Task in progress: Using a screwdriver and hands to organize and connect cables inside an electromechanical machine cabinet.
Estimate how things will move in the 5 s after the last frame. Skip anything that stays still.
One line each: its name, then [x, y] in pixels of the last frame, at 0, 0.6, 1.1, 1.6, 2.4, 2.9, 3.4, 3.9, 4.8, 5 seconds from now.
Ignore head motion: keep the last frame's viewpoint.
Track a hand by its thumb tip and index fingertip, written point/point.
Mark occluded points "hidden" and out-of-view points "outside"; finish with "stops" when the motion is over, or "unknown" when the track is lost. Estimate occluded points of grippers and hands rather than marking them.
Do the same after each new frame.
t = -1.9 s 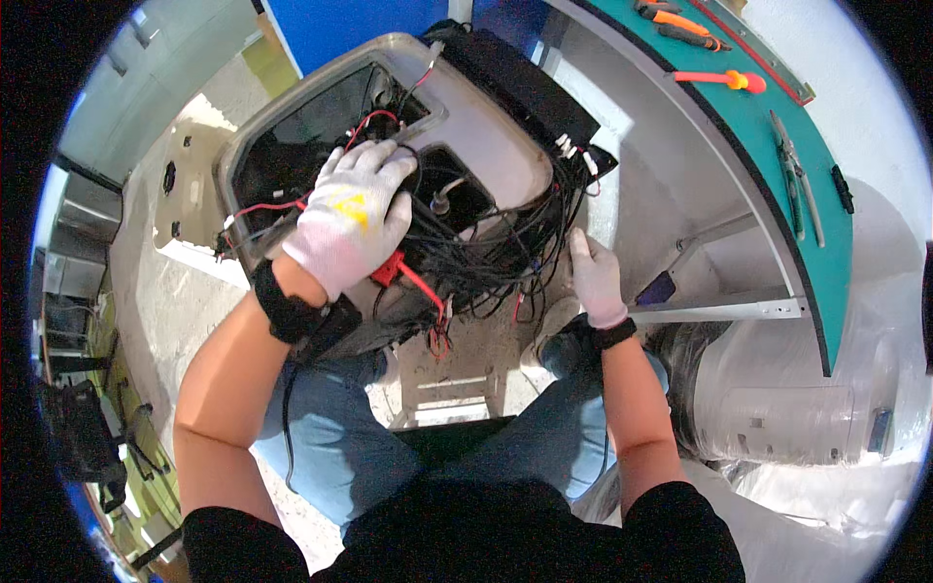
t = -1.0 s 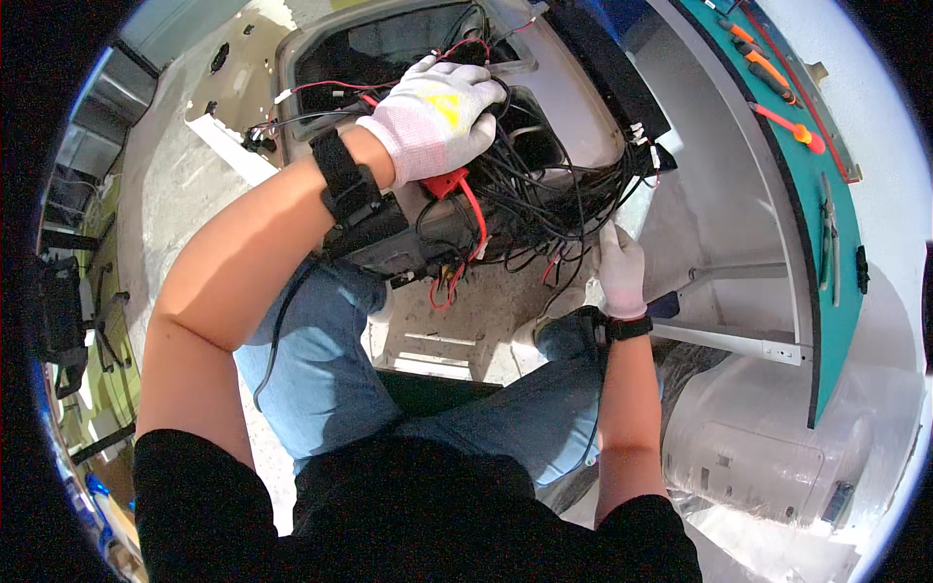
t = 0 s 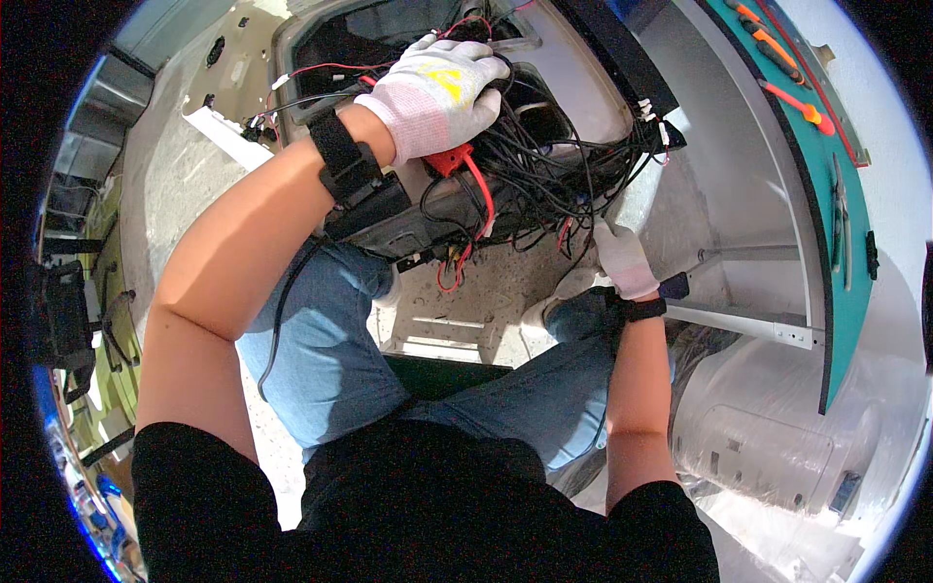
left hand: [486, 91]/[501, 66] [492, 92]/[499, 68] [491, 95]/[499, 67] [496, 95]/[504, 62] [491, 91]/[498, 69] [491, 92]/[499, 70] [492, 93]/[495, 71] [498, 92]/[500, 72] [477, 157]/[511, 114] [459, 170]/[508, 122]
right hand: [596, 219]/[596, 238] [603, 223]/[597, 233] [601, 221]/[596, 229] [602, 221]/[601, 224] [599, 218]/[595, 225] [593, 218]/[593, 222] [671, 233]/[650, 238] [450, 288]/[461, 241] [536, 229]/[545, 223] [550, 288]/[555, 264]

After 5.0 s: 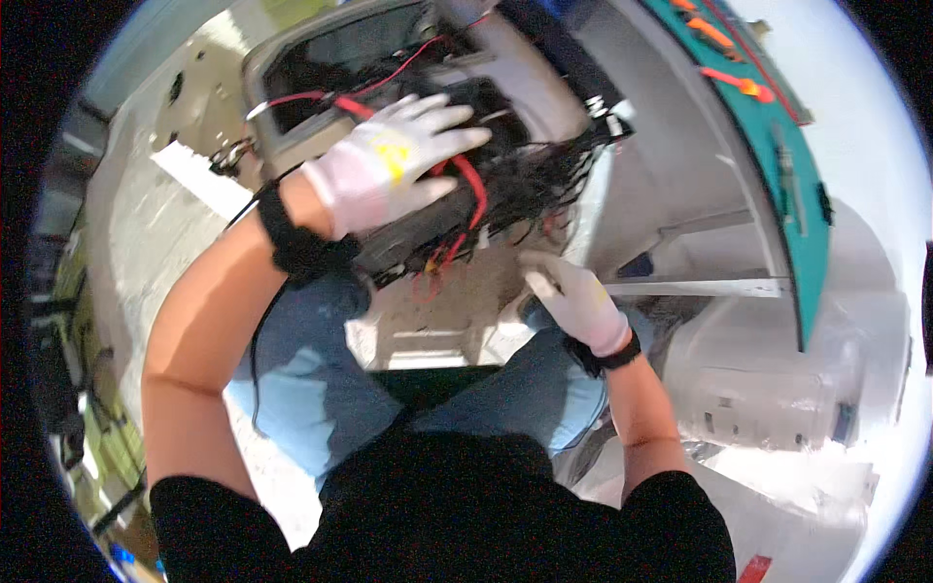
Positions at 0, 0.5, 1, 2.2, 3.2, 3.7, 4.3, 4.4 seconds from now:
red and yellow screwdriver: [742, 83] [742, 83] [740, 81] [490, 375] [456, 344] stops
red power connector with red cable: [432, 162] hidden hidden [420, 136] stops
left hand: [441, 178]/[482, 131] [447, 184]/[480, 132] [454, 186]/[483, 133] [488, 319]/[459, 316] [435, 300]/[420, 301] [431, 295]/[428, 296] [436, 292]/[434, 299] [436, 301]/[429, 305]
right hand: [532, 277]/[532, 256] [792, 164]/[814, 167] [739, 87]/[729, 75] [489, 349]/[477, 347] [467, 383]/[480, 376] [467, 387]/[480, 385] stops

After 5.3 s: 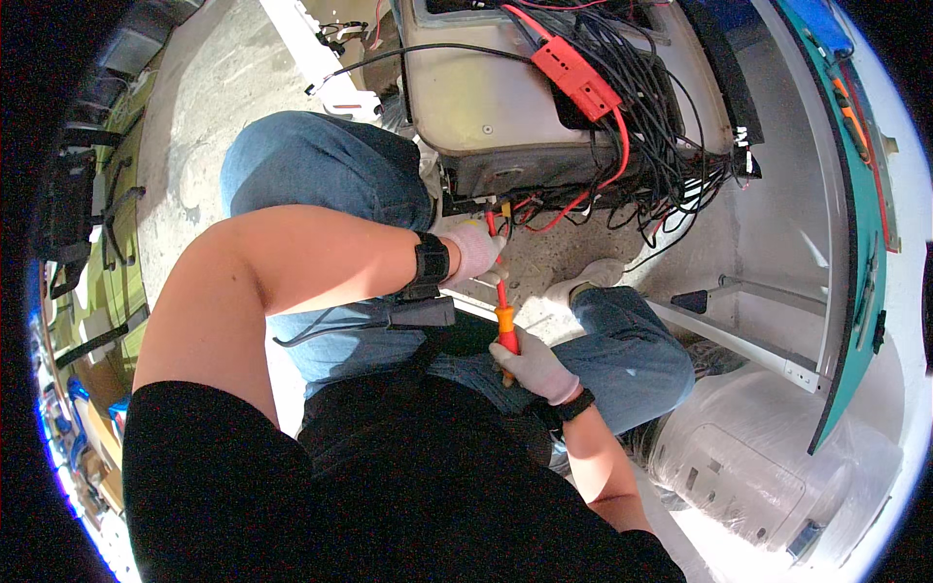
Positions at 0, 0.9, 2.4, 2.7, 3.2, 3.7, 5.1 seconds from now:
left hand: [503, 247]/[499, 247] [495, 252]/[494, 257] [507, 240]/[479, 251] [500, 253]/[489, 250] [504, 261]/[483, 268] [496, 271]/[479, 265] [505, 263]/[484, 282]
right hand: [496, 348]/[502, 346] [484, 350]/[497, 346] [489, 346]/[510, 337] [487, 347]/[502, 334] [485, 340]/[498, 333] [488, 335]/[490, 331] [478, 338]/[487, 337]

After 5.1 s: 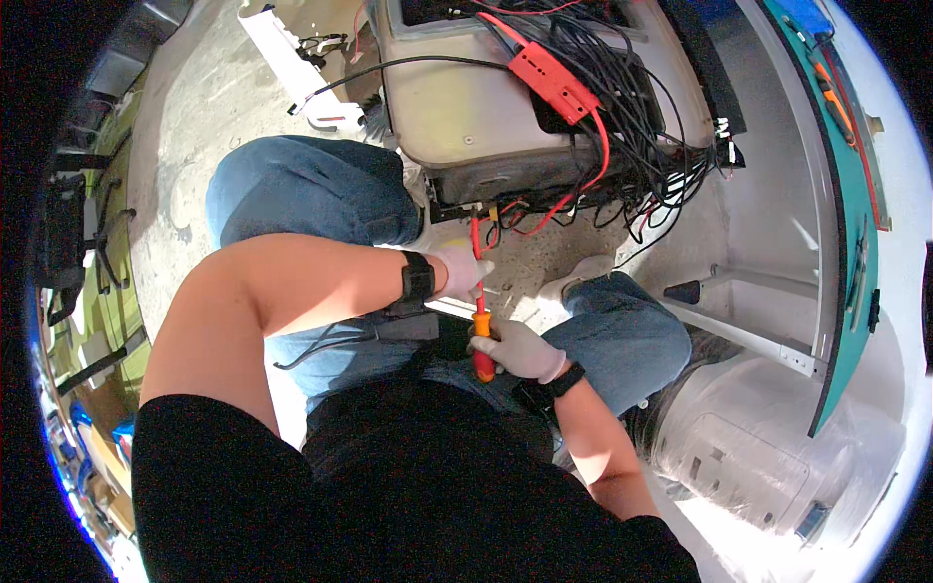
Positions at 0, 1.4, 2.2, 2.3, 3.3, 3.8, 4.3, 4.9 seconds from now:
left hand: [495, 267]/[475, 287] [499, 273]/[471, 280] [487, 283]/[475, 279] [492, 281]/[480, 281] [494, 274]/[468, 279] stops
right hand: [473, 342]/[482, 341] [472, 325]/[479, 321] [473, 325]/[484, 321] [473, 324]/[484, 319] [475, 326]/[485, 334] [474, 323]/[493, 329] [471, 319]/[490, 333] [469, 325]/[484, 331]

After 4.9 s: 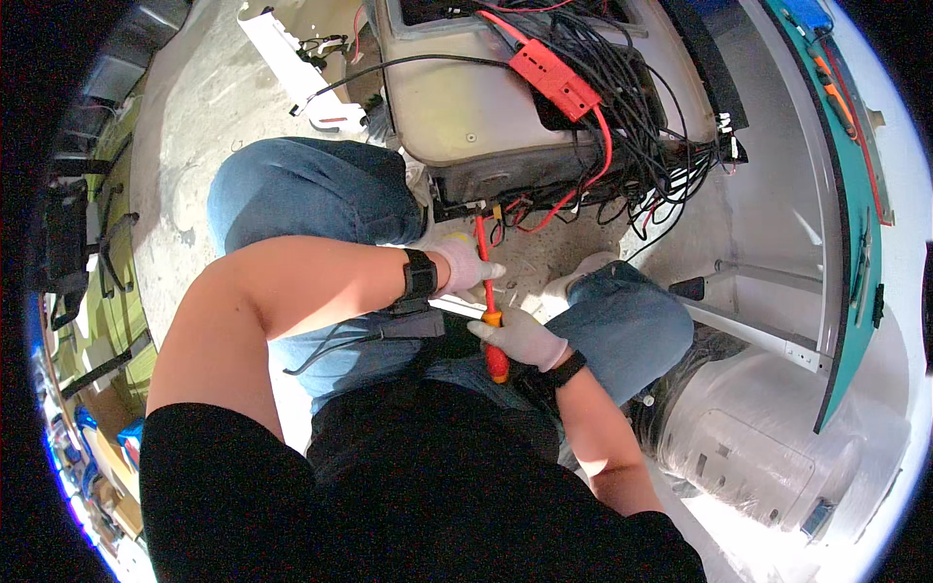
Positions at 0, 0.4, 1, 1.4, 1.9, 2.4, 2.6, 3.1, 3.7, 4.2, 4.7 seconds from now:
red and yellow screwdriver: [490, 303] [492, 302] [495, 302] [496, 302] [495, 301] [495, 300] [496, 300] [515, 301] [521, 303] [512, 305] [500, 303]
left hand: [493, 272]/[474, 271] [498, 273]/[483, 271] [495, 261]/[480, 263] [500, 271]/[487, 279] [505, 273]/[489, 272] [489, 266]/[478, 254] [494, 263]/[477, 253] [504, 252]/[508, 251] [514, 241]/[512, 259] [508, 239]/[506, 256] [501, 243]/[491, 247]
right hand: [473, 323]/[488, 329] [477, 320]/[490, 319] [478, 310]/[494, 323] [480, 307]/[491, 317] [480, 309]/[491, 312] [480, 320]/[491, 313] [487, 339]/[500, 327] [533, 331]/[514, 345] [531, 340]/[514, 345] [522, 330]/[517, 334] [498, 353]/[510, 341]

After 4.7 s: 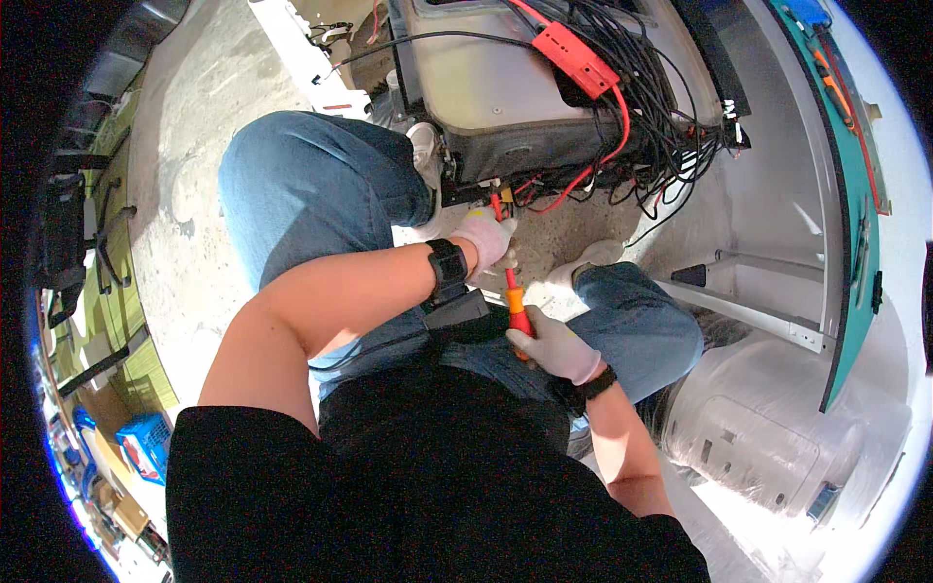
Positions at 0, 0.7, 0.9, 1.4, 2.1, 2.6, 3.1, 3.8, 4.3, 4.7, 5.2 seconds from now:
left hand: [513, 225]/[502, 229] [506, 238]/[499, 229] [507, 226]/[499, 222] [514, 219]/[517, 228] [509, 237]/[496, 235] [519, 247]/[501, 247] [521, 248]/[503, 255] [524, 253]/[506, 258] [528, 260]/[516, 262] [519, 253]/[501, 256] [525, 239]/[507, 245]
right hand: [511, 334]/[521, 323] [506, 317]/[514, 309] [507, 313]/[514, 309] [510, 307]/[511, 308] [508, 297]/[516, 303] [506, 299]/[516, 303] [504, 298]/[514, 303] [504, 296]/[513, 303] [499, 296]/[507, 294] [501, 284]/[504, 288] [517, 324]/[521, 317]

